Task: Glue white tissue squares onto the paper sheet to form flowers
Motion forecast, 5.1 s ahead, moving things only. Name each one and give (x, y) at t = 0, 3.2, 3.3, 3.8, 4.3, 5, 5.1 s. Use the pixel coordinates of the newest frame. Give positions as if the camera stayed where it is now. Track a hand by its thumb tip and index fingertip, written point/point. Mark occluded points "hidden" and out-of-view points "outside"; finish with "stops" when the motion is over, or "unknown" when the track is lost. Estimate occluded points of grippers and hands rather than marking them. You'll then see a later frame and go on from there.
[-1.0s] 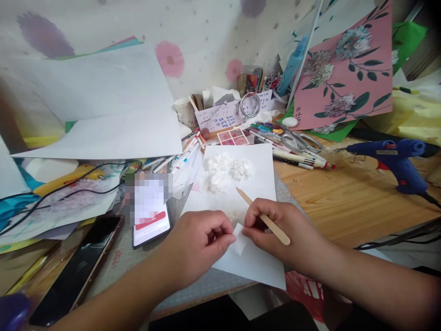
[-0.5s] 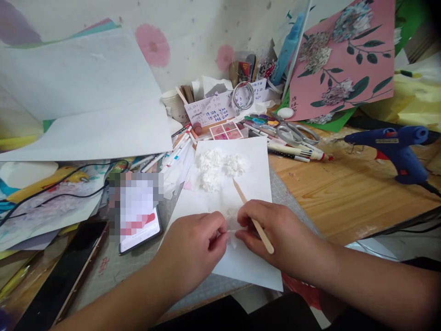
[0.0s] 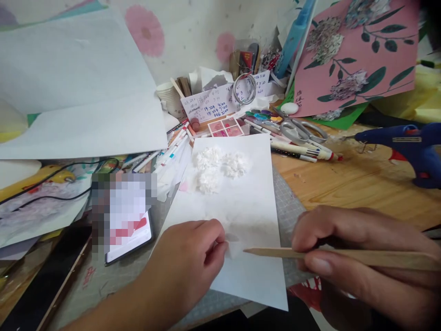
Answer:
pointed wooden craft stick: (341, 257) (311, 210) (289, 204) (252, 206) (255, 223) (252, 231) (251, 229)
white tissue square: hidden (197, 207) (209, 215) (216, 225) (218, 239) (220, 245) (219, 246)
left hand: (217, 243)/(216, 253) (187, 202)/(186, 200) (199, 211)/(198, 209) (207, 225)/(205, 232) (206, 236)/(212, 246) (211, 242)/(217, 252) (210, 241)/(216, 251)
right hand: (298, 261)/(300, 268) (282, 223)/(263, 211) (264, 223)/(253, 216) (223, 230)/(229, 221) (230, 243)/(234, 254) (238, 245)/(233, 259) (237, 245)/(234, 259)

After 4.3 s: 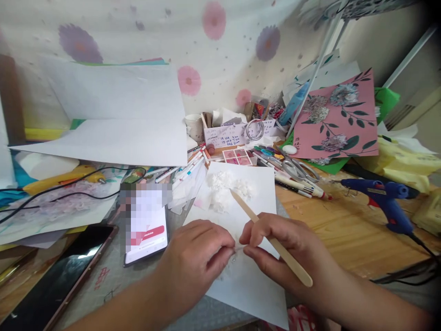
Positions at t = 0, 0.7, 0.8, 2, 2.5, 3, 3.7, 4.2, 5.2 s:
pointed wooden craft stick: (270, 236) (265, 245) (264, 243) (277, 256) (271, 262) (296, 222) (296, 247) (287, 230) (290, 238)
white tissue square: (239, 247) (238, 254) (238, 254) (236, 249) (234, 248) (257, 234) (258, 245) (253, 238) (243, 244)
left hand: (228, 245)/(232, 254) (232, 251)/(235, 261) (231, 250)/(235, 259) (242, 262)/(240, 270) (238, 261)/(236, 268) (218, 239)/(216, 249) (240, 244)/(248, 231) (240, 235)/(242, 239) (233, 244)/(238, 257)
right hand: (250, 251)/(255, 257) (252, 257)/(251, 264) (251, 256)/(253, 264) (252, 264)/(260, 284) (250, 268)/(254, 290) (267, 227)/(282, 230) (276, 254)/(286, 261) (272, 238)/(273, 241) (276, 235)/(278, 249)

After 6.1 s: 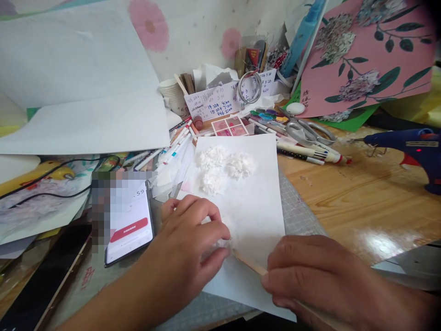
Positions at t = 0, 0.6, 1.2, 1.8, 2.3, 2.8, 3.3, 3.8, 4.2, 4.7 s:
pointed wooden craft stick: (289, 294) (311, 287) (302, 266) (319, 246) (334, 229) (272, 209) (270, 214) (292, 197) (279, 221) (267, 219)
white tissue square: hidden hidden hidden hidden (205, 214) (233, 229) (234, 232) (236, 232) (234, 238) (227, 244)
left hand: (222, 242)/(226, 244) (222, 256)/(226, 270) (172, 209)/(176, 202) (167, 228)/(175, 224) (194, 216)/(190, 222) (217, 230)/(215, 228) (222, 233)/(223, 238) (213, 228)/(227, 240) (219, 231)/(228, 242) (216, 240)/(222, 246)
right hand: (276, 297)/(266, 304) (289, 292)/(274, 292) (289, 275)/(276, 270) unknown

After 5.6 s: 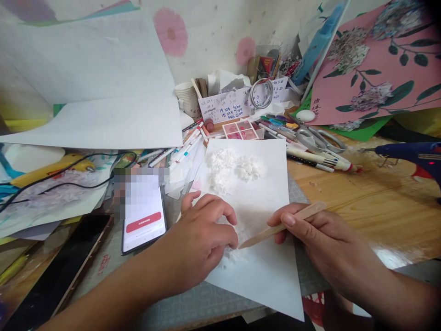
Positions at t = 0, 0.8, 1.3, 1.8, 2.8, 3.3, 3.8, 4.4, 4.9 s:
pointed wooden craft stick: (283, 226) (287, 228) (287, 230) (288, 231) (289, 233) (288, 233) (288, 222) (313, 214) (255, 177)
left hand: (216, 237)/(234, 253) (223, 243)/(231, 246) (227, 238)/(233, 248) (222, 239)/(233, 247) (223, 239)/(229, 249) (220, 234)/(225, 243) (219, 232)/(224, 241) (221, 219)/(214, 229) (216, 222)/(213, 230)
right hand: (281, 215)/(269, 230) (286, 220)/(274, 235) (285, 222)/(273, 240) (285, 225)/(275, 243) (285, 225)/(276, 247) (285, 228)/(276, 247) (284, 215)/(275, 234) (320, 204)/(306, 215) (290, 149)/(286, 162)

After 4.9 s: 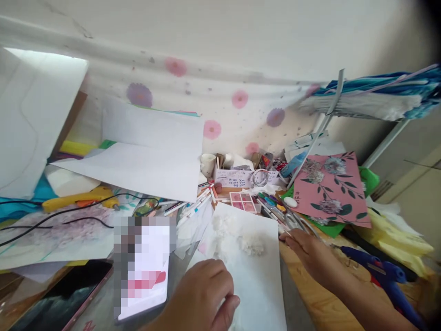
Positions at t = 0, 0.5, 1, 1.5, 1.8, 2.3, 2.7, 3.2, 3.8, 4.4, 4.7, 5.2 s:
pointed wooden craft stick: (261, 254) (232, 222) (230, 216) (227, 210) (226, 206) (250, 267) (284, 282) (348, 309) (335, 311) (340, 315) (341, 318) (331, 320)
bunch of white tissue squares: (192, 226) (192, 226) (192, 226) (190, 228) (198, 227) (224, 248) (217, 275) hidden hidden hidden hidden hidden
white tissue square: hidden hidden hidden hidden hidden hidden hidden hidden hidden hidden (227, 283) (242, 310)
left hand: (230, 295)/(227, 303) (235, 301)/(227, 303) (248, 312)/(230, 298) (238, 304)/(227, 294) (217, 276)/(219, 282) (196, 252)/(207, 254) (203, 264)/(212, 268) (218, 270)/(217, 279) (217, 275)/(223, 280) (217, 278)/(222, 287) (223, 273)/(226, 283) (232, 302)/(234, 311)
right hand: (288, 236)/(284, 245) (224, 224)/(224, 222) (188, 214)/(190, 207) (191, 209)/(193, 203) (212, 220)/(213, 214) (238, 261)/(234, 266) (290, 271)/(277, 273) (336, 288)/(313, 290) (322, 302)/(303, 300) (325, 307)/(307, 304) (324, 308)/(306, 302) (319, 315)/(302, 315)

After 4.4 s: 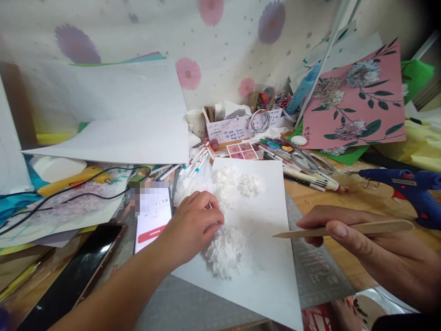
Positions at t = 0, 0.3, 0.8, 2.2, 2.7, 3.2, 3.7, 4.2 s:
pointed wooden craft stick: (342, 230) (343, 232) (331, 236) (297, 280) (307, 299) (313, 293) (329, 288) (330, 286)
white tissue square: hidden (220, 225) (239, 243) (245, 257) (246, 256) hidden hidden hidden
left hand: (214, 223)/(220, 229) (216, 217)/(220, 224) (229, 238)/(231, 244) (232, 257)/(238, 267) (229, 262)/(233, 277) (208, 222)/(215, 222) (215, 222)/(224, 219) (210, 216)/(220, 204)
right hand: (324, 226)/(304, 226) (323, 227)/(302, 225) (315, 234)/(296, 238) (271, 281)/(263, 285) (282, 307)/(263, 297) (290, 295)/(268, 283) (298, 295)/(274, 274) (310, 297)/(287, 278)

